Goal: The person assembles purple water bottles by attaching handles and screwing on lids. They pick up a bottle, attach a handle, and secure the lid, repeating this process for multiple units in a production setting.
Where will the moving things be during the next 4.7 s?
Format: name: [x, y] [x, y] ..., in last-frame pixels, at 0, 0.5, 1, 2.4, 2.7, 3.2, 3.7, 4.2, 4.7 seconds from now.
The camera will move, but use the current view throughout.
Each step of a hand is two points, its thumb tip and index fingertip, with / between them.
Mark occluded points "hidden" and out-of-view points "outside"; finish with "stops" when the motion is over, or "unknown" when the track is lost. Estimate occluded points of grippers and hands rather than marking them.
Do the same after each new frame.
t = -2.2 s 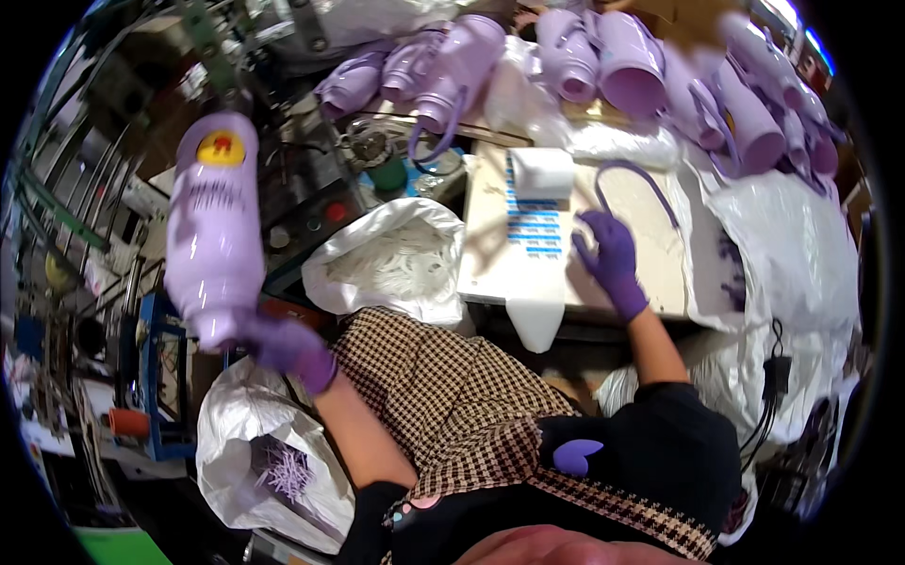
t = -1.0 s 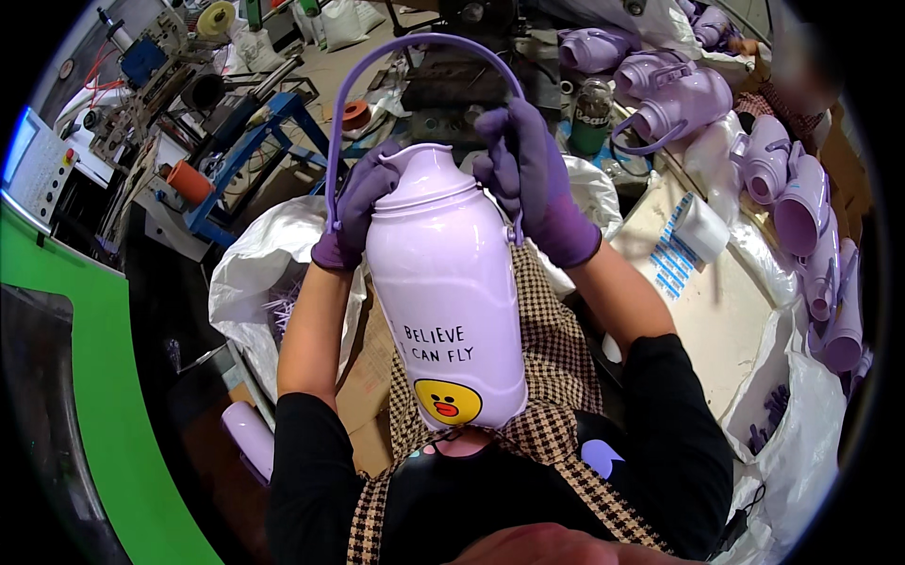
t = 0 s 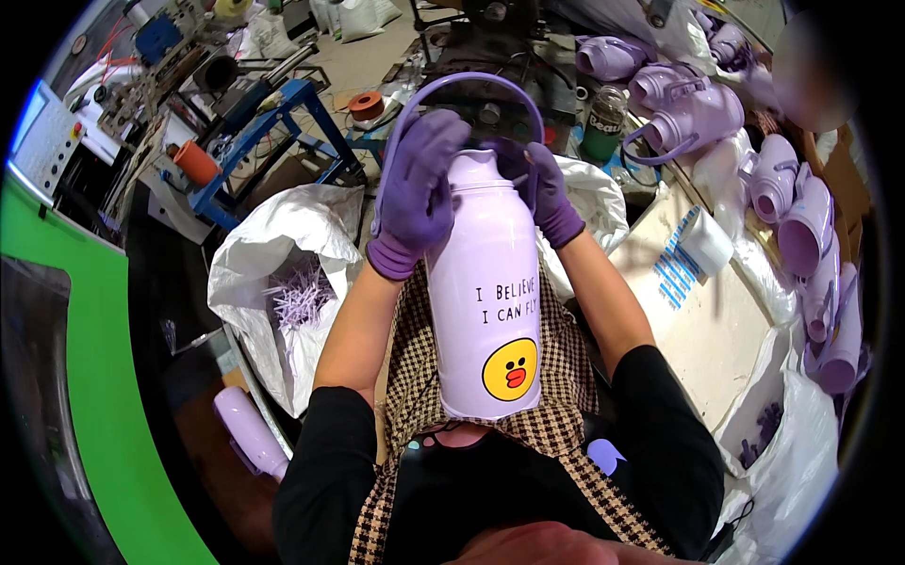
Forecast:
purple bottle with duck print: [484, 290] [486, 290] [481, 297] [688, 106] hidden hidden hidden hidden hidden
purple curved handle: [464, 76] [463, 79] [606, 332] hidden hidden hidden hidden hidden hidden
purple bottle with bear print: [250, 431] [250, 431] [250, 431] [250, 431] [250, 431] [255, 420] [206, 385] [332, 282] [388, 254]
left hand: [440, 168]/[466, 129] [405, 139]/[438, 112] [475, 208]/[491, 185] [375, 311]/[374, 303] [306, 403]/[301, 402] [297, 453]/[304, 452] [222, 408]/[213, 409] [433, 307]/[400, 263] [448, 309]/[436, 266]
right hand: [538, 142]/[487, 135] [557, 136]/[493, 138] [562, 128]/[485, 138] [693, 155]/[690, 142] [652, 187]/[641, 180] [650, 209]/[637, 188] [626, 229]/[617, 218] [473, 324]/[464, 302] [437, 337]/[432, 316]

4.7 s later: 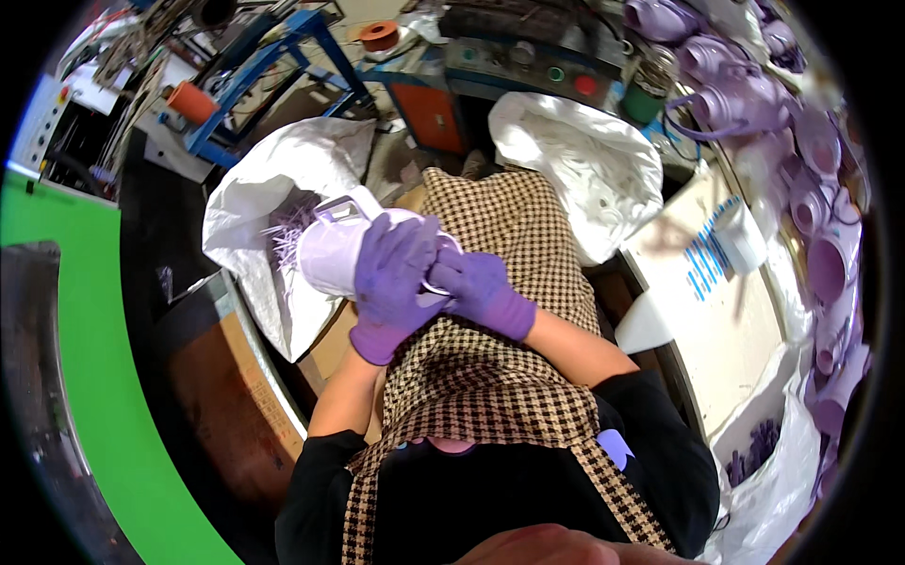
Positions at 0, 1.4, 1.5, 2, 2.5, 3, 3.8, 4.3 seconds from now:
purple bottle with bear print: [361, 254] [342, 278] [342, 276] [323, 272] [373, 242] [490, 205] [467, 204] [474, 208]
white sealing ring: hidden [563, 195] [534, 211] [422, 274] hidden hidden hidden hidden
blue and white barcode sticker: hidden hidden hidden hidden hidden hidden [693, 279] [504, 141]
left hand: [451, 276]/[440, 228] [407, 286]/[330, 230] [411, 284]/[332, 224] [436, 282]/[402, 215] [448, 287]/[440, 245] [461, 341]/[494, 348] [472, 348]/[494, 346] [454, 311]/[487, 331]
right hand: [436, 301]/[432, 279] [565, 203]/[569, 194] [537, 230]/[533, 211] [436, 284]/[428, 277] [456, 313]/[435, 291] [689, 288]/[701, 278] [687, 279]/[697, 279] [512, 128]/[516, 124]

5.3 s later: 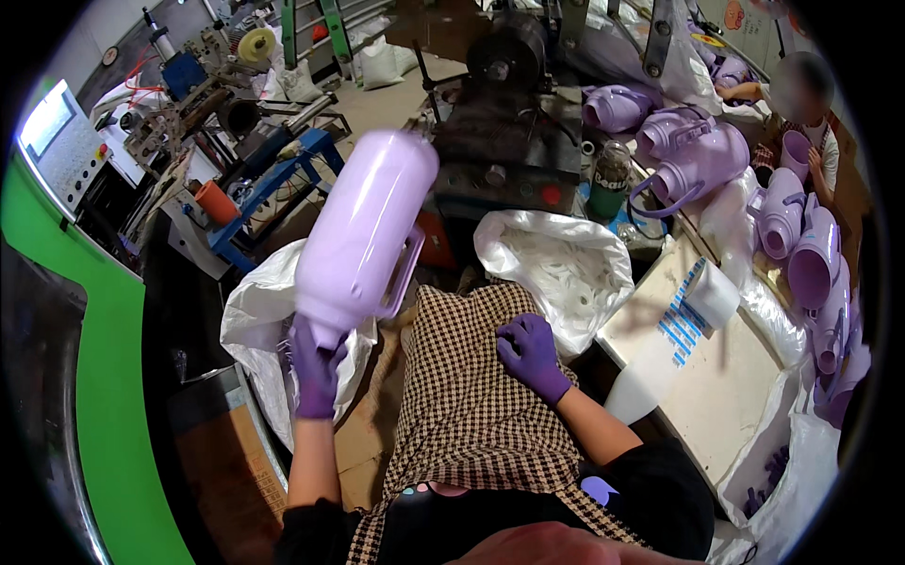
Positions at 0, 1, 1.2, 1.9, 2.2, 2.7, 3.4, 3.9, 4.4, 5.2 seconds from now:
purple bottle with bear print: [365, 233] [510, 53] [495, 77] stops
plain purple bottle: hidden [216, 500] [216, 500] [216, 500] [216, 500] [223, 440] [234, 426] [249, 469] [239, 420] [378, 350]
left hand: [310, 316]/[314, 306] [503, 100]/[494, 52] [495, 172]/[474, 126] [525, 288]/[518, 282] [404, 296]/[395, 283] [262, 454]/[238, 472] [242, 439]/[239, 448] [245, 447]/[230, 453] [272, 420]/[233, 400] [443, 384]/[411, 354]
right hand: [505, 344]/[506, 336] [507, 340]/[508, 336] [506, 338]/[508, 334] [510, 339]/[513, 331] [516, 338]/[523, 335] [511, 339]/[519, 333] [514, 341]/[520, 335] [513, 340]/[519, 333] [499, 344]/[498, 326] [436, 410]/[424, 392]

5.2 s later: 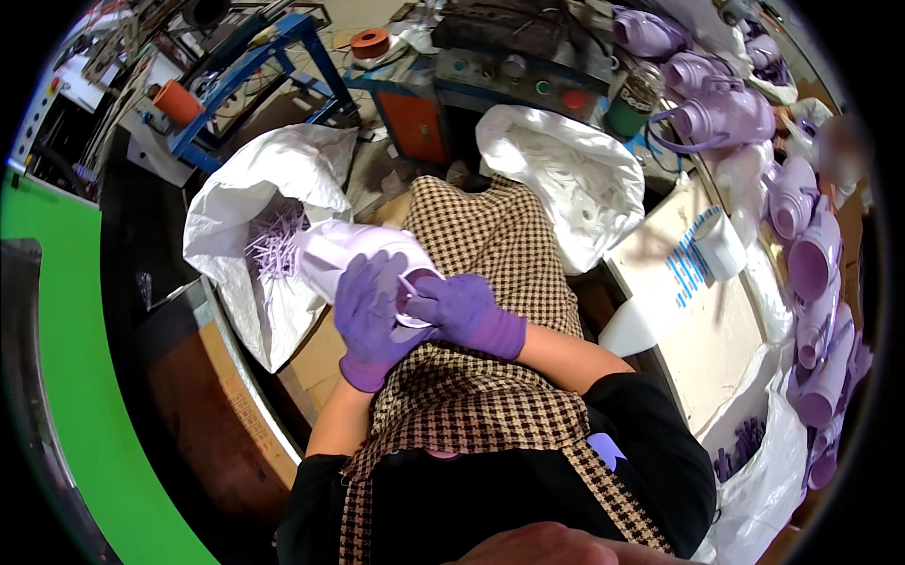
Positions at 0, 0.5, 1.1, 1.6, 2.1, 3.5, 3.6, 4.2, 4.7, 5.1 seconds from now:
plain purple bottle: [361, 261] [262, 256] [328, 270] [299, 279] [258, 283] [505, 247] [504, 246] [511, 222] stops
white sealing ring: hidden hidden hidden [540, 198] [411, 269] hidden hidden hidden hidden hidden
left hand: [435, 303]/[400, 265] [289, 276]/[266, 259] [391, 300]/[384, 281] [391, 279]/[363, 237] [430, 275]/[401, 198] [452, 308]/[452, 251] [454, 304]/[450, 249] [449, 365]/[479, 374] [459, 371]/[483, 374] [457, 369]/[484, 375]
right hand: [422, 329]/[410, 308] [574, 183]/[577, 174] [579, 185]/[585, 185] [542, 191]/[538, 195] [423, 276]/[416, 270] [455, 328]/[430, 308] [451, 327]/[436, 312] [673, 314]/[689, 301] [669, 299]/[685, 289] [678, 299]/[683, 296]

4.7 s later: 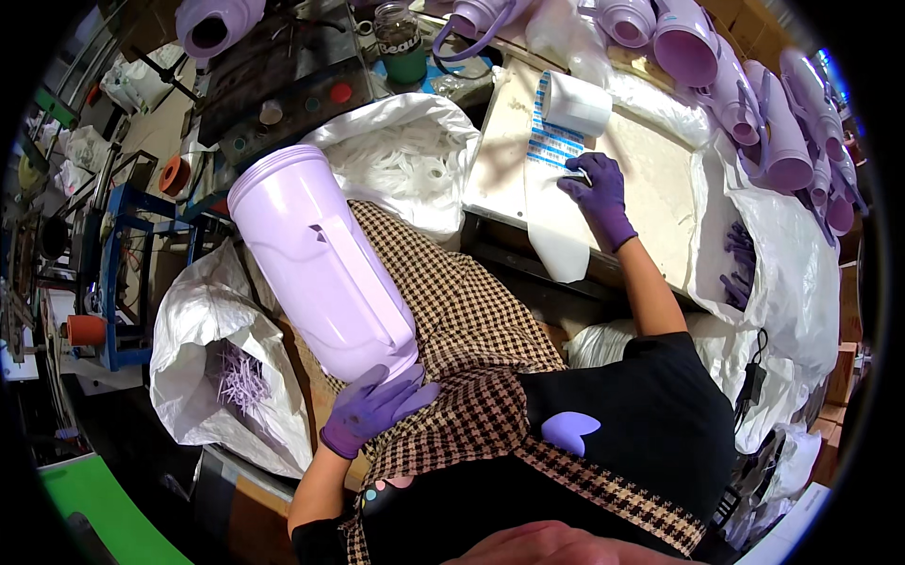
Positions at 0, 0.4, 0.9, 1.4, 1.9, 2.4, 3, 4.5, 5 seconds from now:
purple bottle with bear print: [219, 24] [219, 24] [219, 24] [219, 24] [219, 24] [219, 24] [219, 24] [307, 98] [468, 255]
plain purple bottle: [325, 268] [322, 270] [328, 266] [325, 268] [318, 269] [322, 270] [326, 269] [172, 285] [217, 16]
blue and white barcode sticker: hidden [582, 176] [610, 133] [503, 154] [438, 159] [297, 192] [286, 203] hidden [430, 351]
left hand: [410, 393]/[428, 382] [407, 392]/[430, 383] [404, 390]/[432, 380] [405, 389]/[434, 379] [413, 387]/[445, 378] [402, 377]/[439, 369] [418, 381]/[451, 374] [203, 386]/[209, 348] [183, 71]/[221, 48]
right hand: [562, 188]/[572, 167] [571, 181]/[574, 175] [606, 140]/[605, 131] [515, 158]/[509, 132] [453, 153]/[446, 144] [311, 185]/[309, 188] [298, 193]/[299, 196] [435, 150]/[456, 120] [593, 192]/[577, 182]

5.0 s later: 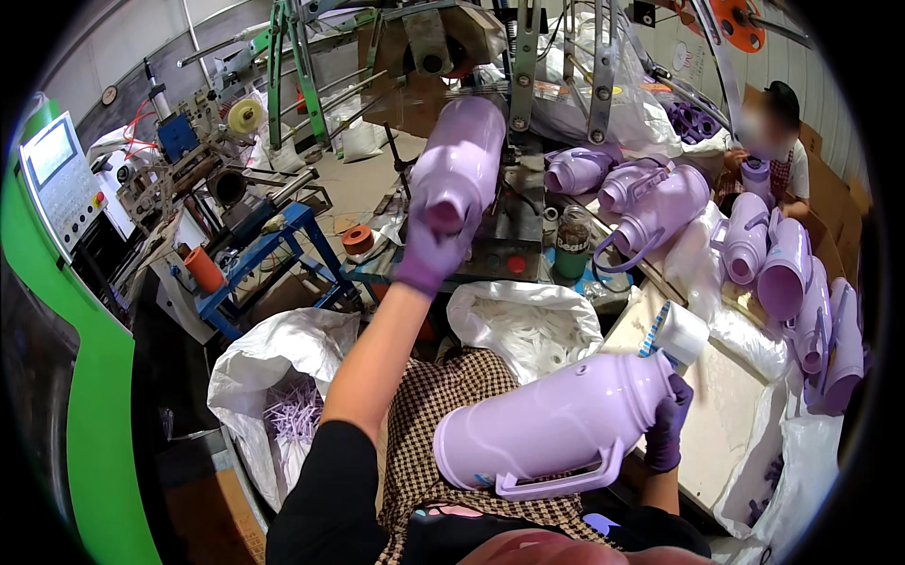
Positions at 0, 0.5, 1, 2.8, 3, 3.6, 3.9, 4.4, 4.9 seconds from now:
purple bottle with bear print: [552, 421] [528, 409] [589, 417] [420, 407] [445, 405] [482, 399] [455, 404] stops
plain purple bottle: [458, 162] [455, 137] [468, 161] stops
bunch of purple handles: [765, 492] [765, 492] [765, 492] [734, 391] [733, 388] [723, 408] stops
purple curved handle: hidden hidden hidden hidden hidden [565, 191] [461, 231] [426, 358] [440, 224]
left hand: [419, 186]/[449, 184] [446, 154]/[447, 150] [512, 398]/[530, 366] [359, 280]/[377, 278] [396, 280]/[420, 280] [406, 271]/[453, 283] [359, 294]/[414, 300] [349, 291]/[435, 285] [373, 284]/[438, 280]
right hand: [659, 405]/[652, 396] [577, 410]/[587, 378] [620, 405]/[635, 373] [742, 443]/[749, 425] [742, 418]/[744, 406] [623, 281]/[613, 277] [513, 299]/[497, 282] [484, 355]/[487, 351] [501, 298]/[488, 270]

